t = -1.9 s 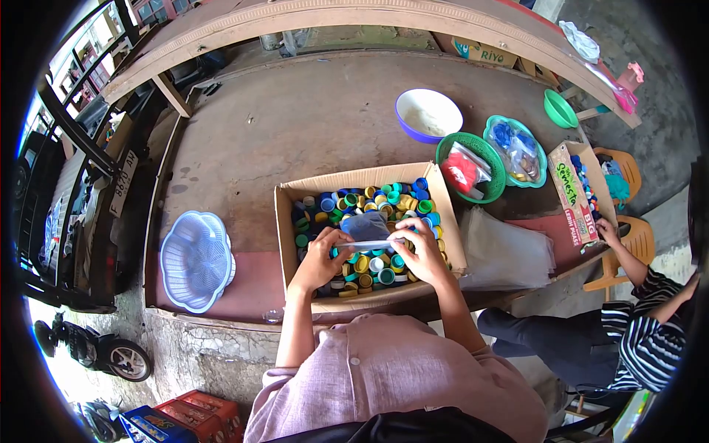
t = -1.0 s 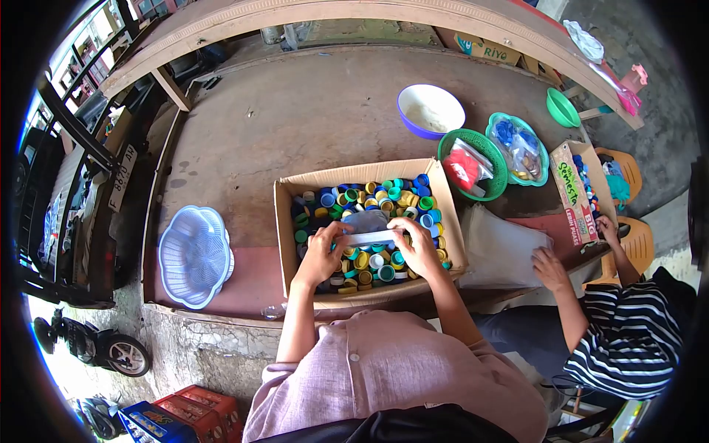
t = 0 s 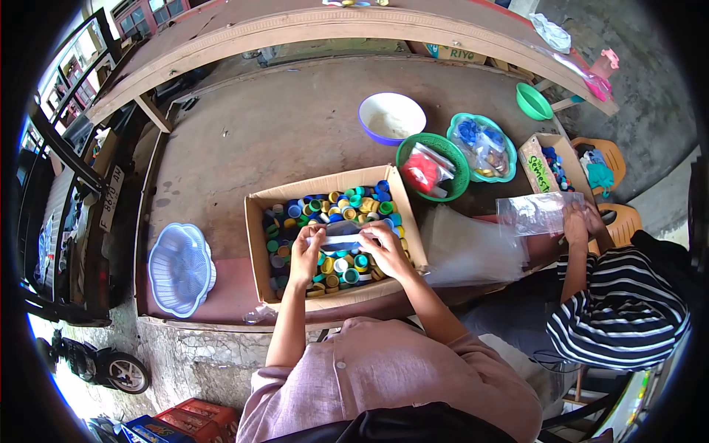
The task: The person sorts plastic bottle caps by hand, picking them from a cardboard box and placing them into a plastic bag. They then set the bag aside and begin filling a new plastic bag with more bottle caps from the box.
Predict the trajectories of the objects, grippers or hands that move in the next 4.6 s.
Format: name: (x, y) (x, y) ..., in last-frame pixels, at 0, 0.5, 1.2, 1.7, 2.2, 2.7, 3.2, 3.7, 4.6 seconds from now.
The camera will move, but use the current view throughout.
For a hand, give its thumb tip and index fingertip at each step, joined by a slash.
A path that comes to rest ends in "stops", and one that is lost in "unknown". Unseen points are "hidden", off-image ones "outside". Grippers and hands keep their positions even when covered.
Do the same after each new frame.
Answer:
clear plastic bag filled with blue caps: (342, 235) (385, 252) (404, 106) (389, 116) stops
clear plastic bag: hidden hidden hidden hidden hidden (473, 245) (464, 242) (444, 206) (314, 196)
left hand: (321, 228)/(324, 230) (361, 234)/(365, 234) (292, 262)/(290, 261) (294, 260)/(295, 261) (298, 258)/(298, 258) (308, 255)/(306, 256) (320, 263)/(316, 262) (324, 261)/(321, 254) (270, 221)/(271, 217)
right hand: (360, 236)/(361, 230) (407, 240)/(402, 238) (427, 104)/(423, 103) (403, 108)/(400, 112) (422, 104)/(419, 103) (449, 251)/(455, 242) (457, 238)/(456, 243) (435, 221)/(433, 208) (381, 158)/(368, 158)

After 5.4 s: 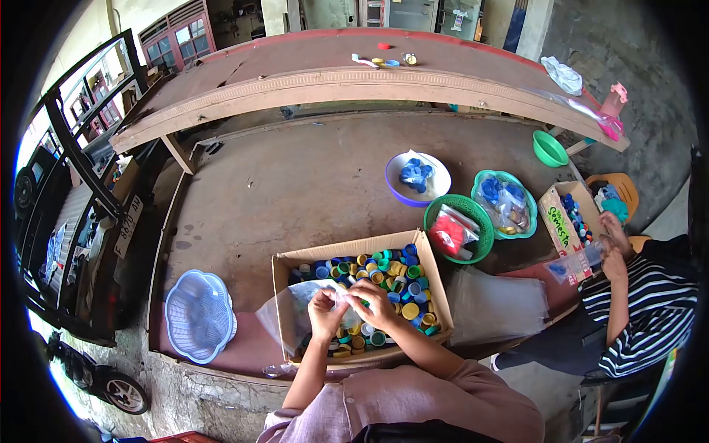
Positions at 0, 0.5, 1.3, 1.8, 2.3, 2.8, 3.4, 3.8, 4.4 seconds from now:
clear plastic bag: (305, 308) (313, 297) (325, 300) (351, 311) (359, 316) (354, 301) (317, 272) (302, 283) (251, 314)
left hand: (348, 297)/(340, 294) (320, 286)/(328, 288) (327, 295)/(339, 294) (339, 308)/(353, 307) (335, 306)/(354, 301) (341, 312)/(328, 286) (308, 287)/(302, 281) (310, 305)/(304, 276) (271, 313)/(258, 271)
right hand: (349, 295)/(348, 291) (358, 292)/(353, 276) (358, 291)/(353, 282) (362, 287)/(361, 305) (378, 282)/(371, 292) (374, 278)/(360, 257) (326, 313)/(318, 300) (325, 294)/(321, 279) (263, 326)/(259, 301)

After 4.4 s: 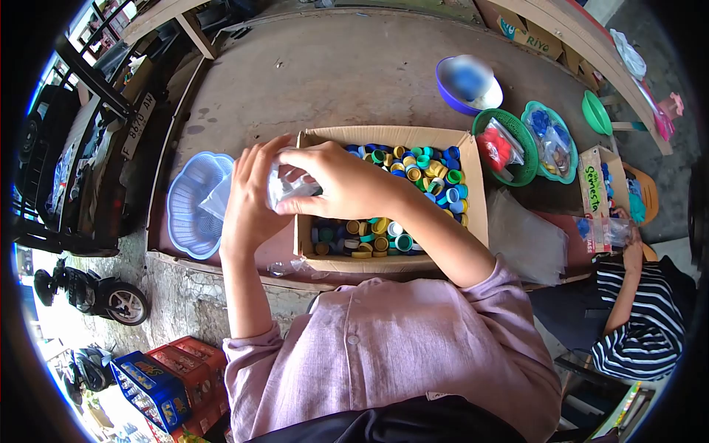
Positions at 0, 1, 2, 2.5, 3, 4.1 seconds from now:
clear plastic bag: (271, 186) (258, 249) (300, 242) (314, 242) (298, 246) (294, 248)
blue bottle cap: hidden hidden (382, 176) (354, 192) (291, 258) (287, 260)
left hand: (293, 192)/(287, 133) (273, 249)/(240, 211) (318, 250)/(294, 199) (332, 251)/(306, 196) (316, 256)/(291, 208) (311, 257)/(283, 208)
right hand: (283, 206)/(283, 173) (347, 187)/(349, 177) (395, 170)/(380, 169) (364, 201)/(354, 198) (376, 187)/(369, 184) (414, 168)/(414, 160)

